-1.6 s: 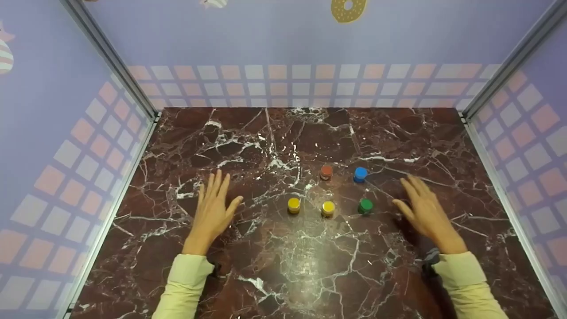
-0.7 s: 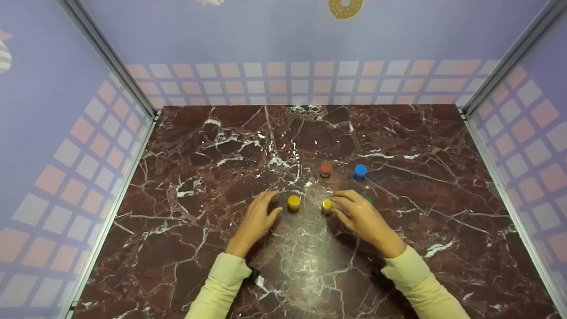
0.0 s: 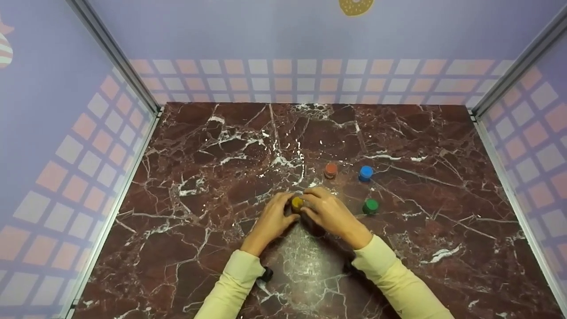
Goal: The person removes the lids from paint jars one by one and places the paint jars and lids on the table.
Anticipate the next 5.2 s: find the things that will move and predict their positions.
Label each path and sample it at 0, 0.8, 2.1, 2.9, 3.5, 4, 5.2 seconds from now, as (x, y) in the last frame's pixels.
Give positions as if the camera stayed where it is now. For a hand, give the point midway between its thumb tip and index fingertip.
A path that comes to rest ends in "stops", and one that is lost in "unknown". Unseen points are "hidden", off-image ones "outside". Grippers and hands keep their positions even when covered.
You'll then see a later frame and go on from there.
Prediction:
small yellow paint jar: (296, 206) (293, 207) (309, 235) (312, 242) (313, 245) (312, 243) hidden
yellow jar lid: (297, 203) (294, 205) (311, 233) (315, 243) (317, 245) (315, 242) hidden
left hand: (293, 200) (295, 203) (310, 232) (315, 240) (316, 241) (313, 242) (315, 238)
right hand: (298, 200) (293, 202) (310, 234) (313, 241) (314, 242) (319, 227) (309, 242)

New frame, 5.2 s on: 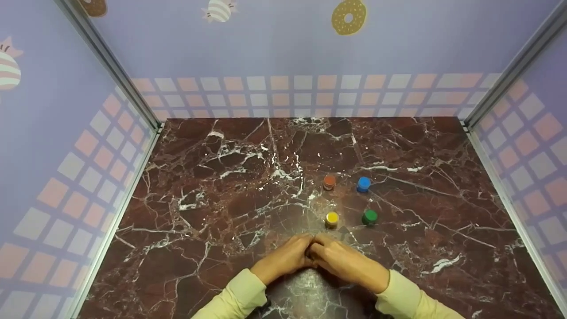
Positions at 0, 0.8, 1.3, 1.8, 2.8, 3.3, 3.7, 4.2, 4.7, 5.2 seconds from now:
right hand: (309, 254) (319, 241) (312, 244) (311, 248) (318, 238) (314, 243) (312, 249) (308, 254) (314, 260) (322, 242)

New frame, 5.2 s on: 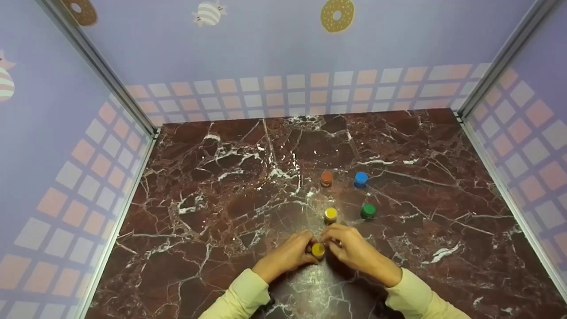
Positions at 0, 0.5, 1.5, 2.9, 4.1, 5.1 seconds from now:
yellow jar lid: (317, 249) (315, 252) hidden (316, 250) hidden (330, 246)
right hand: (322, 238) (312, 239) (308, 250) (318, 230) (311, 250) (325, 243)

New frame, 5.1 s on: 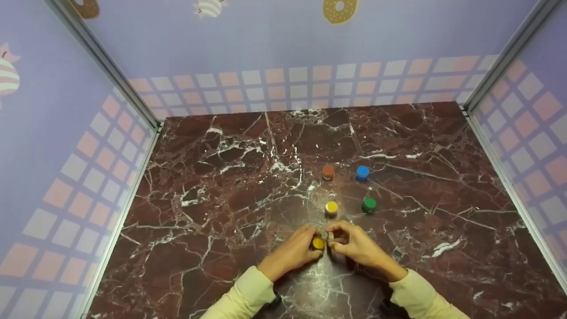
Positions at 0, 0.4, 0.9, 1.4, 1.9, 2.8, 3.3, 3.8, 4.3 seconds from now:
small yellow paint jar: (318, 244) (315, 241) (303, 235) (289, 226) (271, 216) (244, 192) (238, 185) stops
yellow jar lid: (330, 239) (328, 242) (324, 243) (318, 244) (314, 246) (304, 247) (292, 230) (277, 205) (262, 182)
left hand: (317, 242) (314, 239) (304, 233) (289, 224) (271, 214) (244, 189) (239, 182) stops
right hand: (325, 236) (324, 238) (320, 240) (315, 241) (308, 242) (298, 246) (286, 230) (270, 205) (256, 180)

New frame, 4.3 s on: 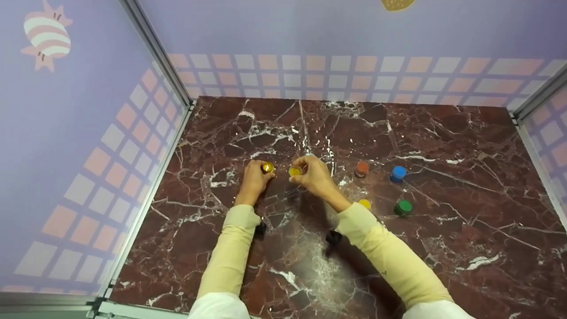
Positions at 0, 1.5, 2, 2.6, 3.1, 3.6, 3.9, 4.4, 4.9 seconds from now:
yellow jar lid: (295, 172) (280, 170) stops
small yellow paint jar: (364, 206) (364, 206) (364, 206) (364, 206) (364, 206) (364, 206) (363, 208) (363, 208) (361, 217)
right hand: (290, 169) (277, 167) (276, 167) (289, 160) (333, 166) (354, 196) (357, 201) (358, 205) (357, 213)

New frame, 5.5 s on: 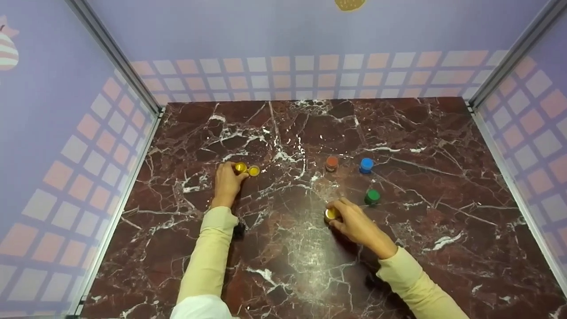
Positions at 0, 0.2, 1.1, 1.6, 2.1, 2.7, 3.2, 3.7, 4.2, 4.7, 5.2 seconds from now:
small yellow paint jar: (330, 214) (331, 215) (330, 219) (329, 222) (326, 227) (322, 235) (316, 236) stops
left hand: (239, 166) (239, 168) (237, 174) (265, 188) (294, 211) (312, 231) stops
right hand: (325, 211) (325, 212) (324, 217) (322, 220) (320, 225) (315, 230) (314, 232) (313, 234) (313, 235) (316, 231) (317, 225)

